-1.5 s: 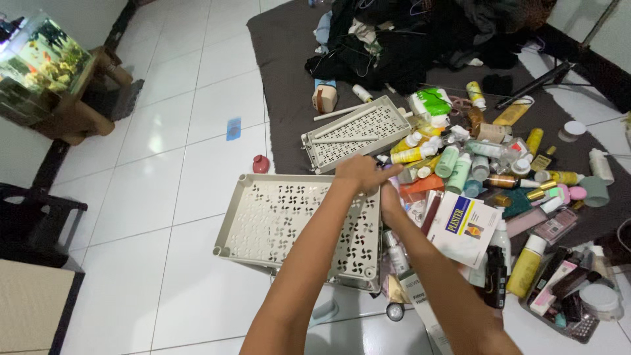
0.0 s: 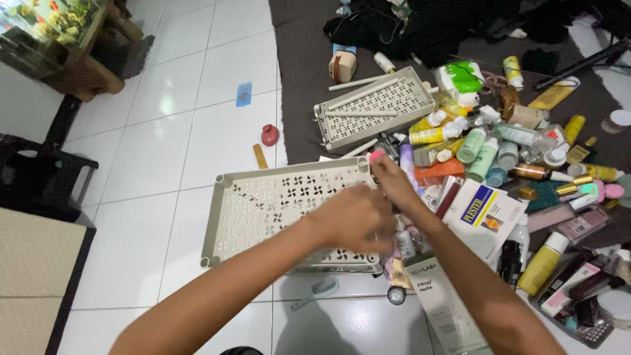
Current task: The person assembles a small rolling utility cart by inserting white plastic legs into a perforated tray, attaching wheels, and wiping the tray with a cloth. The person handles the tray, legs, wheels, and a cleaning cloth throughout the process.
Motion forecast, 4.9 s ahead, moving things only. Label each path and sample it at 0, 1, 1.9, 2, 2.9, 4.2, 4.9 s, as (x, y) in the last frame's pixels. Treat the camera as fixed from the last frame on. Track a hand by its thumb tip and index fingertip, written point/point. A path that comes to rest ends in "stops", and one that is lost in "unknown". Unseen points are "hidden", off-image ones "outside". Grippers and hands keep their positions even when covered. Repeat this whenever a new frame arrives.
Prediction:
grey perforated tray: (294, 217) (276, 209) (285, 208) (282, 211) (278, 237) (285, 231) (335, 217)
left hand: (386, 243)/(387, 226) (355, 263)/(354, 253) (373, 141)/(343, 155) (369, 148)/(340, 153) (369, 175)/(341, 181) (375, 179)/(368, 175) (236, 185)/(259, 186)
right hand: (375, 165)/(370, 172) (356, 239)/(347, 242) (367, 157)/(360, 154) (359, 151)/(349, 161) (348, 182)/(347, 180) (356, 175)/(353, 172) (255, 165)/(279, 157)

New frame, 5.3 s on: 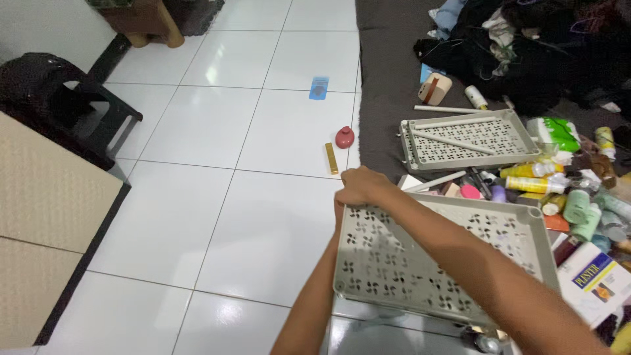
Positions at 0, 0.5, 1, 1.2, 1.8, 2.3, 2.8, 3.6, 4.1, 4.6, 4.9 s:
grey perforated tray: (444, 256) (460, 279) (450, 279) (442, 268) (443, 247) (456, 268) (469, 275) (466, 271) (471, 279) (471, 274) (462, 272)
left hand: (358, 184)/(372, 186) (376, 205)/(380, 204) (365, 210)/(364, 207) (344, 206)/(351, 203) (345, 264)/(345, 248) (357, 268)/(355, 249) (363, 270)/(355, 250) (368, 271)/(359, 254) (363, 270)/(359, 258) (359, 271)/(359, 265) (354, 269)/(358, 269)
right hand: (340, 199)/(348, 185) (352, 205)/(361, 205) (337, 199)/(347, 201) (344, 200)/(354, 196) (333, 279)/(333, 270) (335, 282)/(333, 282) (343, 284)/(333, 279) (353, 291)/(336, 291) (355, 295)/(339, 282) (349, 289)/(342, 276) (343, 285)/(338, 272)

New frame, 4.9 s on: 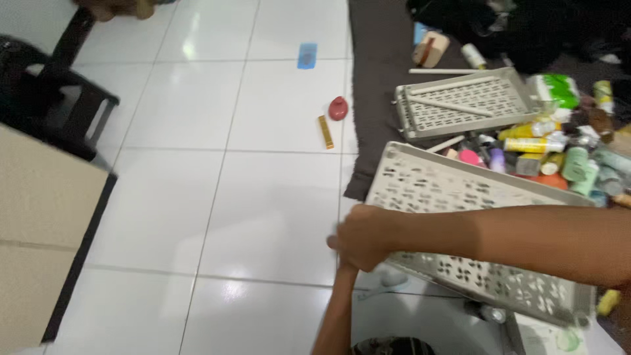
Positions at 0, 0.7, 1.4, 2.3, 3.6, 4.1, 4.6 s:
grey perforated tray: (478, 232) (482, 222) (411, 245) (424, 261) (421, 290) (482, 260) (483, 237)
wheeled cart base tray: hidden hidden (446, 191) (459, 214) (461, 232) (497, 209) (526, 193)
left hand: (366, 239)/(369, 237) (363, 151)/(371, 163) (535, 236)/(500, 229) (564, 239)/(530, 217) (541, 249)/(505, 252) (541, 231)/(507, 236) (535, 212)/(511, 214)
right hand: (363, 257)/(354, 244) (613, 173)/(611, 174) (487, 224)/(481, 222) (471, 235)/(471, 242) (461, 243)/(461, 247) (494, 223)/(488, 226) (539, 276)/(522, 300)

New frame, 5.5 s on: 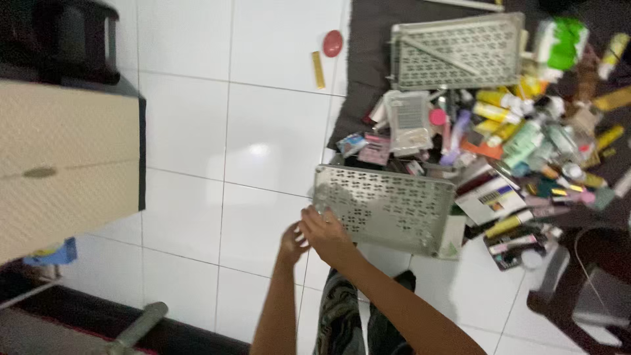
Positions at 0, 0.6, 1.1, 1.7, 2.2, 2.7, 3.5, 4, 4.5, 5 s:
grey perforated tray: (386, 209) (377, 210) (390, 214) (367, 166) (417, 76) (467, 80) stops
wheeled cart base tray: (389, 187) (369, 177) (377, 180) (378, 192) (378, 192) (378, 192) (378, 186) (412, 174) (405, 172) (414, 168)
white plastic leg: hidden hidden hidden (327, 226) (327, 226) (327, 226) (319, 207) (355, 149) (362, 124) (367, 109)
blue and white striped bottle: hidden hidden hidden (373, 205) (373, 205) (373, 205) (373, 205) (417, 166) (413, 143) (415, 110)
left hand: (294, 223)/(300, 222) (318, 212)/(321, 208) (312, 201)/(316, 199) (302, 207)/(302, 210) (308, 170)/(306, 162) (328, 175)/(326, 167) (321, 212)/(321, 205) (358, 140)/(358, 144) (372, 97)/(369, 104) (345, 120)/(338, 104)
right hand: (316, 232)/(304, 218) (308, 240)/(308, 226) (314, 240)/(313, 233) (303, 175)/(318, 141) (486, 115)/(499, 117) (489, 143)/(488, 141) (427, 219)/(428, 214) (500, 157)/(503, 163) (428, 199)/(440, 178) (425, 191)/(432, 170)

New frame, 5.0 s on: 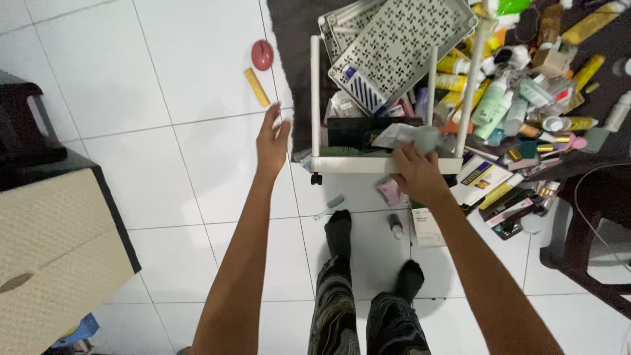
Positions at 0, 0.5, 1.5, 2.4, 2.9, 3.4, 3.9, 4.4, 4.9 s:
wheeled cart base tray: (385, 148) (399, 136) (554, 352) hidden hidden hidden hidden hidden hidden
white plastic leg: (315, 99) (328, 70) hidden hidden hidden hidden hidden hidden hidden
green hairbrush: (341, 152) (351, 116) hidden hidden hidden hidden hidden hidden hidden
left hand: (287, 121)/(276, 104) (266, 175)/(261, 159) unknown
right hand: (396, 177)/(397, 154) (406, 158)/(414, 136) unknown

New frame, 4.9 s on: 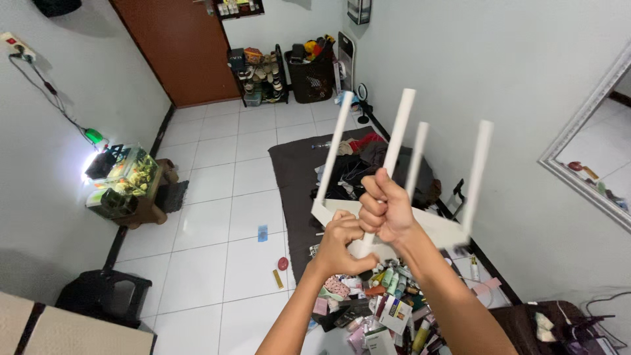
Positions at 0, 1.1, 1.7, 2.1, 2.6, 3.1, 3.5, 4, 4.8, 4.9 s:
wheeled cart base tray: (389, 227) (392, 235) (326, 227) (374, 265) (344, 248) (379, 244) (362, 234) (366, 248) (300, 233) (305, 233)
white plastic leg: (388, 168) (393, 159) (382, 171) (453, 116) (415, 191) (390, 191) (419, 191) (398, 188) (384, 191) (390, 197)
left hand: (374, 257)/(363, 247) (375, 257)/(358, 246) (371, 255)/(360, 247) (335, 264)/(317, 260) (274, 258)/(258, 254) (332, 254)/(327, 222) (402, 281)/(374, 260) (381, 264)/(375, 254) (380, 256)/(370, 248) (383, 260)/(375, 250)
right hand: (385, 167)/(386, 199) (400, 156)/(393, 191) (389, 162)/(374, 188) (435, 138)/(432, 157) (407, 196)/(402, 196) (373, 189)/(374, 205) (416, 180)/(398, 211) (392, 181)/(367, 195) (373, 188)/(371, 201) (383, 180)/(375, 192)

